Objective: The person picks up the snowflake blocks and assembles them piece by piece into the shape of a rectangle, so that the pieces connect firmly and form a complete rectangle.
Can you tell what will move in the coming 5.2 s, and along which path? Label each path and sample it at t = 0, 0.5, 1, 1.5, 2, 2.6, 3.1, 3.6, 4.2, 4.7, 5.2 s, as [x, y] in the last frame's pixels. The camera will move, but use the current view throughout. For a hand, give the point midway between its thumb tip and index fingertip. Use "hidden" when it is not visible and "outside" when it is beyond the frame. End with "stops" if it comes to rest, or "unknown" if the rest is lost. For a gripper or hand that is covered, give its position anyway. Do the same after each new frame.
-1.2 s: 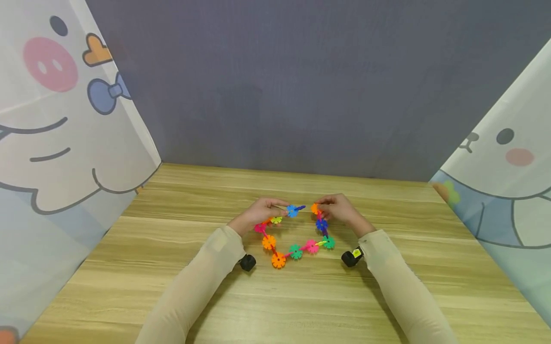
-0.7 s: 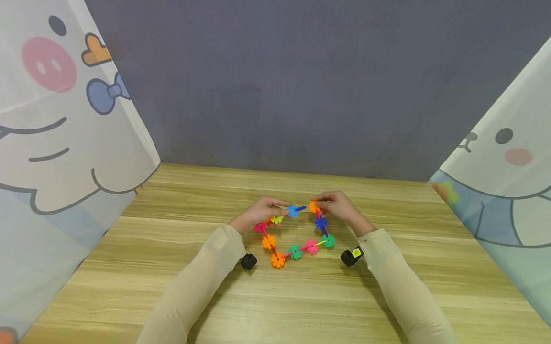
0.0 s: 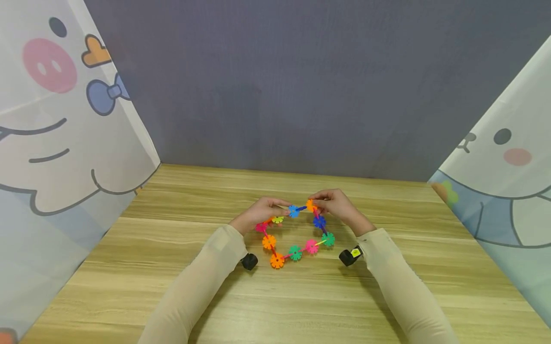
multicolored snowflake block frame: [295, 233] [295, 234] [295, 235] [295, 231] [293, 230] [289, 227] [289, 224] [296, 218] [303, 206] [311, 201] [321, 202]
left hand: [291, 211] [291, 210] [291, 211] [293, 207] [288, 204] [284, 204] [278, 202] [269, 205] [270, 207] [280, 202] [293, 202]
right hand: [312, 202] [312, 202] [311, 204] [310, 200] [311, 196] [315, 212] [318, 211] [324, 208] [333, 203] [339, 200] [349, 202]

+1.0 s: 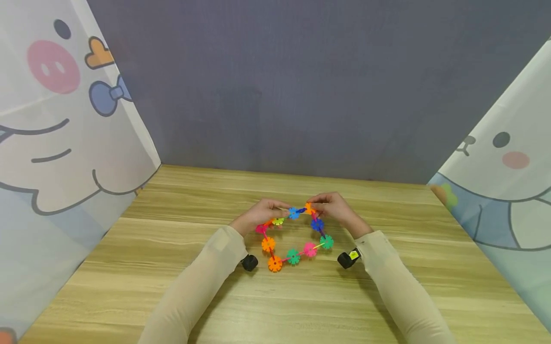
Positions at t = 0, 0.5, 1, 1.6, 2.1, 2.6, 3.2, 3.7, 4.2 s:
multicolored snowflake block frame: [294, 236] [295, 232] [293, 231] [289, 229] [289, 225] [296, 220] [303, 208] [310, 203] [320, 204]
left hand: [291, 212] [292, 209] [287, 205] [284, 205] [277, 203] [269, 207] [269, 208] [279, 203] [293, 203]
right hand: [310, 206] [310, 202] [310, 198] [314, 213] [318, 213] [324, 209] [333, 204] [339, 201] [349, 203]

